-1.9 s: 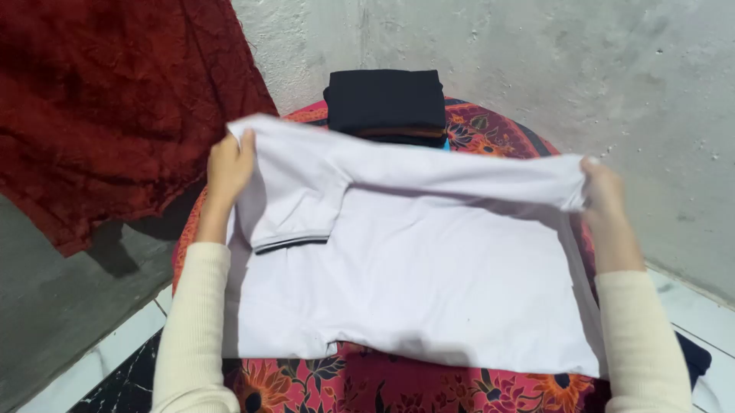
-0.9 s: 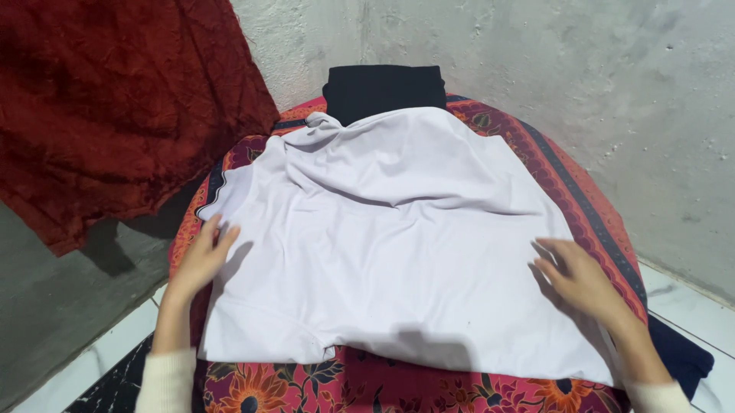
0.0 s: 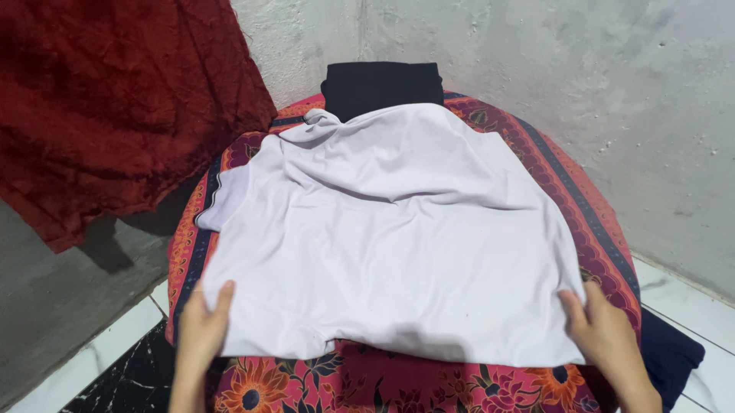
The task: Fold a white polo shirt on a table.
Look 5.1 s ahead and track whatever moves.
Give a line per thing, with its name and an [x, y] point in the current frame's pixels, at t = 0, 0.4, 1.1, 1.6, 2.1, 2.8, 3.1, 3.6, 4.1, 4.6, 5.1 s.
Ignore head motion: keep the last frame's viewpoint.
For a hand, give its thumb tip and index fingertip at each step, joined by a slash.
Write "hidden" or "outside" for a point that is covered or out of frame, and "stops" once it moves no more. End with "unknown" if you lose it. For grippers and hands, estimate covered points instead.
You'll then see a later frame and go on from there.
white polo shirt with black trim: [393, 243] [394, 272] [398, 289] [400, 284] [397, 272] [390, 273] [390, 265] [395, 269] stops
left hand: [233, 285]/[221, 273] [183, 359]/[174, 336] [223, 297]/[222, 294] [292, 201]/[270, 182] [277, 168]/[264, 159] [260, 159]/[255, 158] [239, 144]/[232, 143] [285, 162]/[255, 138] [370, 188]/[364, 167] [286, 179]/[270, 161] [247, 162]/[249, 158]
right hand: [563, 298]/[581, 304] [611, 311]/[617, 315] [579, 292]/[590, 285] [518, 174]/[531, 167] [494, 151]/[508, 144] [528, 146]/[521, 149] [531, 141]/[523, 143] [473, 152]/[502, 132] [388, 187]/[389, 165] [492, 165]/[501, 147] [510, 156]/[519, 139]

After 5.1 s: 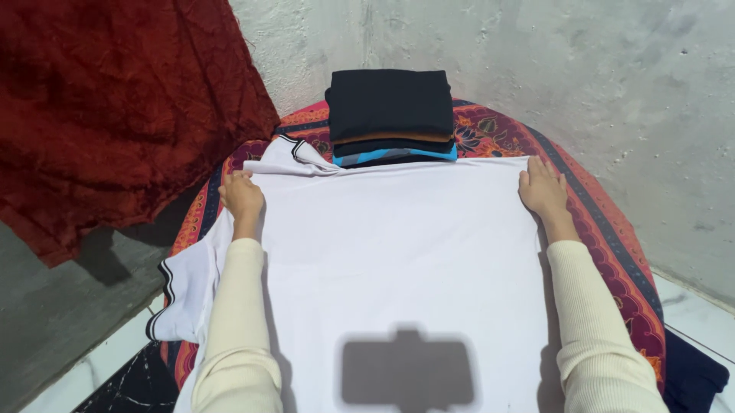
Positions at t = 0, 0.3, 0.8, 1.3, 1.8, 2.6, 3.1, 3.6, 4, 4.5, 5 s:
left hand: [248, 177]/[250, 172] [245, 170]/[246, 164] [252, 173]/[243, 163] [259, 168]/[256, 163] [230, 216]/[234, 208] [238, 234]/[237, 223] [238, 230]/[230, 220] [221, 230]/[226, 231] [227, 229]/[229, 235] [218, 224]/[219, 231] [203, 235]/[205, 233]
right hand: [523, 174]/[532, 155] [523, 162]/[525, 145] [522, 165]/[524, 156] [529, 165]/[529, 160] [552, 195]/[549, 189] [540, 212]/[540, 205] [538, 212]/[539, 206] [540, 212]/[539, 207] [541, 212]/[540, 207] [555, 206]/[552, 207] [564, 213]/[554, 214]

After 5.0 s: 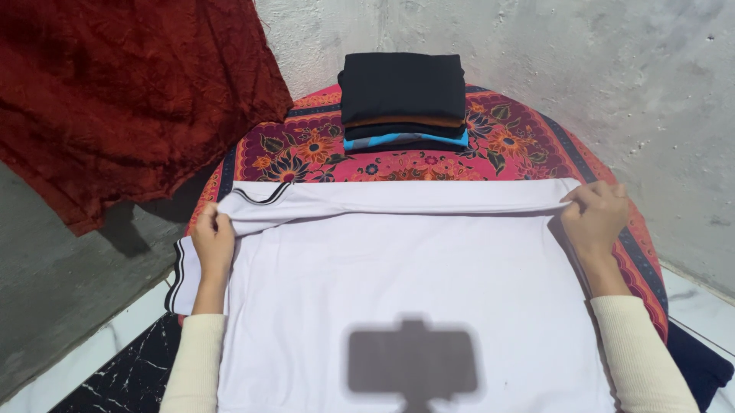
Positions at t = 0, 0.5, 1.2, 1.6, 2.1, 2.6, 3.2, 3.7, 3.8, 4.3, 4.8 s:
left hand: [220, 214]/[222, 212] [210, 221]/[219, 215] [248, 224]/[234, 223] [228, 217]/[230, 211] [224, 237]/[236, 229] [269, 236]/[256, 218] [237, 213]/[245, 213] [233, 171]/[225, 188] [240, 175]/[229, 185] [230, 180]/[235, 173] [235, 196]/[239, 182]
right hand: [578, 203]/[567, 204] [579, 202]/[565, 204] [567, 215]/[582, 211] [574, 212]/[576, 206] [571, 217]/[577, 206] [573, 214]/[574, 202] [568, 210]/[579, 196] [552, 176]/[577, 193] [553, 178]/[577, 195] [559, 176]/[561, 181] [557, 183]/[563, 185]

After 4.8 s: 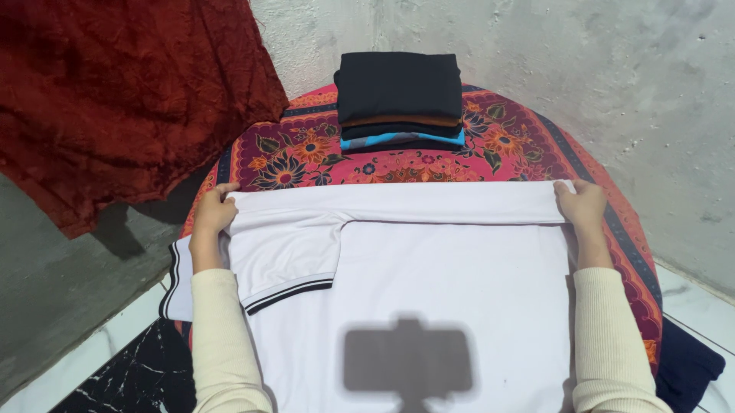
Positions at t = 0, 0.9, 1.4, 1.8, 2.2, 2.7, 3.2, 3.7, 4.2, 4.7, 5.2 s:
left hand: [232, 199]/[236, 184] [383, 201]/[377, 180] [380, 206]/[370, 182] [317, 189]/[303, 169] [268, 192]/[246, 177] [287, 197]/[261, 172] [320, 301]/[309, 257] [258, 291]/[259, 269] [272, 267]/[278, 267] [241, 206]/[220, 204] [245, 205]/[229, 206]
right hand: [557, 183]/[563, 186] [438, 191]/[438, 169] [417, 219]/[416, 191] [474, 194]/[480, 170] [550, 190]/[570, 171] [547, 189]/[566, 171] [546, 189]/[565, 170] [545, 186]/[563, 167] [545, 187]/[564, 169] [540, 186]/[557, 167] [399, 205]/[393, 216]

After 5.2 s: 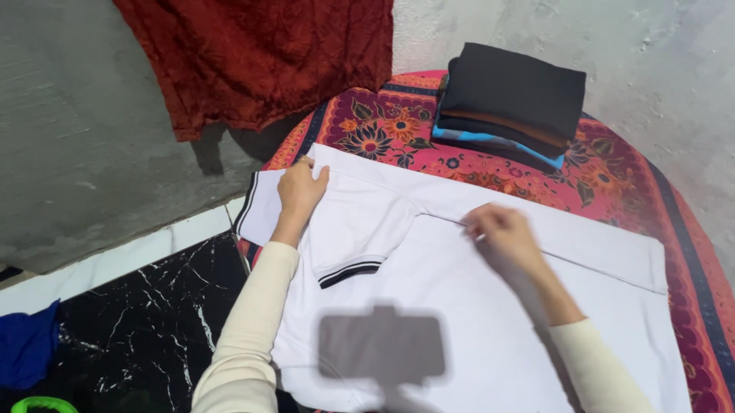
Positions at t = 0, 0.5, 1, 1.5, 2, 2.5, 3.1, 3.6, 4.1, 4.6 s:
left hand: [326, 167]/[311, 164] [324, 166]/[315, 166] [322, 166]/[313, 167] [326, 165]/[316, 153] [386, 204]/[375, 178] [357, 189]/[340, 164] [352, 193]/[332, 167] [401, 193]/[391, 169] [341, 188]/[323, 162] [317, 255]/[311, 221]
right hand: [476, 215]/[466, 224] [400, 222]/[407, 234] [376, 252]/[373, 263] [395, 231]/[396, 236] [431, 206]/[431, 186] [544, 242]/[554, 216] [614, 268]/[632, 247] [614, 272]/[632, 252] [615, 274]/[633, 255] [604, 324]/[626, 295]

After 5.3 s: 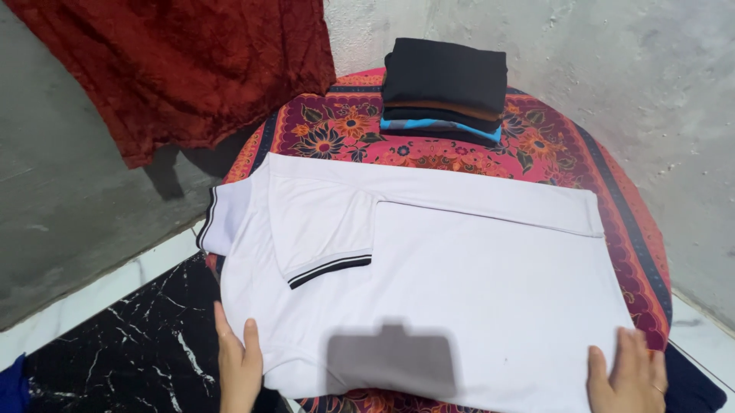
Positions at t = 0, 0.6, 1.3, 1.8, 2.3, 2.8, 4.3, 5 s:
white polo shirt with black trim: [416, 278] [414, 278] [417, 277] [423, 273] [422, 273] [425, 258] [427, 227] [423, 227]
left hand: [254, 321]/[217, 304] [246, 356]/[249, 362] [219, 375]/[189, 398] [191, 338]/[200, 336] [215, 344]/[210, 342] [215, 266]/[225, 267] [273, 171]/[282, 173] [270, 211]/[261, 193]
right hand: [592, 355]/[625, 328] [641, 388]/[650, 404] [658, 401]/[655, 377] [669, 377]/[675, 373] [632, 372]/[633, 360] [649, 330]/[648, 323] [613, 235]/[622, 248] [597, 244]/[615, 247]

